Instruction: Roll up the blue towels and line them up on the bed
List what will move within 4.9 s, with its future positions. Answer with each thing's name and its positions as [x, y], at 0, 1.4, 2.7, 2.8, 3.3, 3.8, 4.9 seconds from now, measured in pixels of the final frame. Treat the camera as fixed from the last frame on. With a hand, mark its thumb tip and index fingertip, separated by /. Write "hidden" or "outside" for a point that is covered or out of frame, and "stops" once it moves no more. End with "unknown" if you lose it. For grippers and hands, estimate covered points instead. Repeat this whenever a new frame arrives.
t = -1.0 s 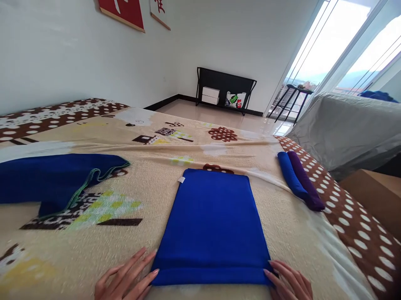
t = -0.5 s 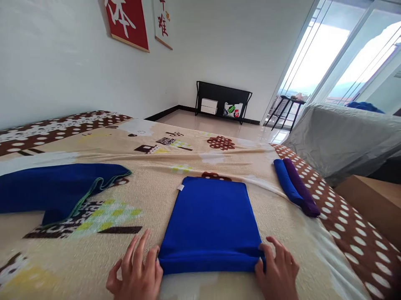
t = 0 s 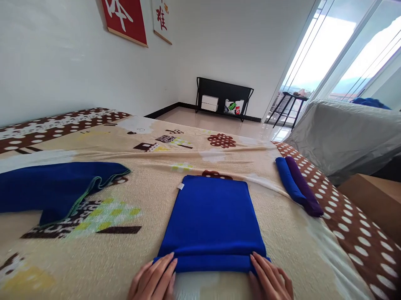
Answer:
blue towel with white tag: [213, 225] [213, 226] [212, 233] [212, 234] [212, 234] [212, 232] [212, 243]
left hand: [174, 277]/[181, 261] [156, 283]/[172, 266] [161, 272]/[171, 249] [182, 278]/[197, 256] [154, 268]/[163, 243] [182, 254]/[185, 230] [152, 274]/[166, 258]
right hand: [252, 271]/[249, 256] [268, 279]/[258, 264] [250, 274]/[252, 251] [231, 277]/[228, 255] [259, 270]/[260, 246] [239, 259]/[243, 234] [264, 273]/[256, 263]

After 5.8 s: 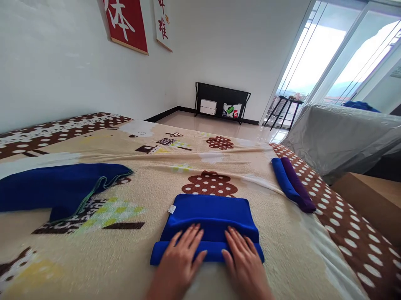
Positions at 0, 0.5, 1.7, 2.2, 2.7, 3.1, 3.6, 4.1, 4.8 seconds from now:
blue towel with white tag: [210, 229] [210, 230] [208, 230] [207, 230] [209, 229] [207, 239] [207, 235] stops
left hand: [199, 252]/[204, 232] [203, 246]/[207, 227] [181, 189]/[184, 187] [178, 202]/[186, 192] unknown
right hand: [226, 252]/[227, 233] [225, 243]/[224, 228] [242, 194]/[243, 192] [241, 207]/[238, 195] [258, 262]/[245, 247] [256, 258]/[246, 251] [231, 264]/[230, 241] [236, 246]/[239, 228] [249, 259]/[243, 242]

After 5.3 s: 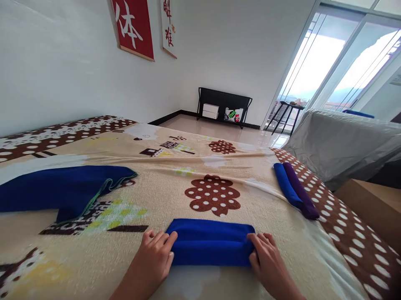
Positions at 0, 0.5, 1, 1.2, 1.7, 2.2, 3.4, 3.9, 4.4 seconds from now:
blue towel with white tag: [211, 244] [211, 242] [212, 239] [215, 229] [212, 223] [234, 223] [320, 206] [294, 174] [289, 179]
left hand: [166, 245]/[178, 236] [198, 249]/[199, 229] [164, 252]/[182, 236] [182, 225]/[193, 218] [183, 227]/[191, 212] [192, 244]/[195, 228] [225, 275]/[229, 250] unknown
right hand: [255, 249]/[245, 242] [227, 255]/[231, 232] [260, 259]/[247, 242] [249, 233]/[238, 223] [241, 235]/[237, 216] [270, 211]/[260, 196] [321, 170]/[321, 164] [303, 181]/[294, 179] [304, 203]/[295, 192]

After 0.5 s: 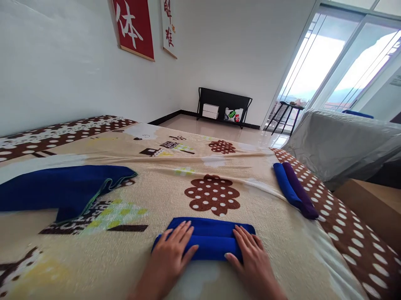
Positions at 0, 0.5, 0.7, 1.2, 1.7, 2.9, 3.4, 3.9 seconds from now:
blue towel with white tag: [211, 241] [211, 238] [214, 228] [211, 222] [233, 222] [319, 205] [293, 174] [289, 179]
left hand: [197, 248]/[199, 228] [164, 251]/[182, 235] [182, 224]/[193, 217] [183, 226]/[190, 211] [192, 243]/[195, 227] [224, 274]/[228, 249] unknown
right hand: [226, 254]/[230, 231] [260, 258]/[246, 241] [248, 232]/[238, 222] [241, 234]/[237, 215] [269, 210]/[259, 196] [320, 170]/[321, 164] [302, 181]/[294, 178] [304, 203]/[294, 191]

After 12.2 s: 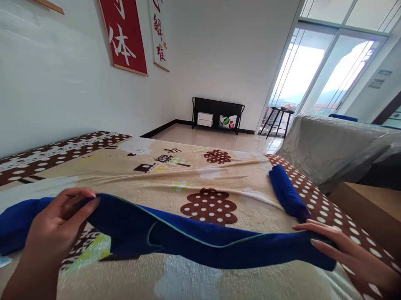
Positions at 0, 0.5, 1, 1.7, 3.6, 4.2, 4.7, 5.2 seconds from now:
blue towel with green edging: [204, 244] [193, 278] [203, 259] [208, 229] [209, 250] [211, 256] [213, 263] [210, 257]
right hand: [314, 242]/[299, 227] [386, 295]/[376, 274] [329, 225]/[320, 216] [266, 198]/[266, 197] [306, 296]/[302, 268] unknown

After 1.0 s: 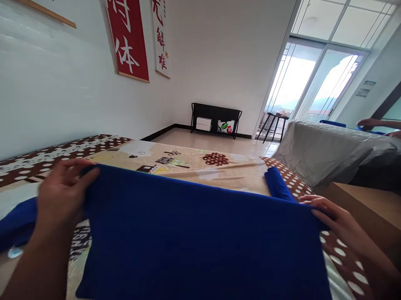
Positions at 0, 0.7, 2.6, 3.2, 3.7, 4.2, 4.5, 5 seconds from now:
blue towel with green edging: [204, 240] [207, 225] [208, 245] [209, 248] [211, 251] [209, 249] [209, 251] [207, 237]
left hand: [112, 169]/[101, 161] [156, 178]/[154, 175] unknown
right hand: [312, 214]/[306, 207] [261, 197]/[261, 196] [297, 283]/[293, 259] unknown

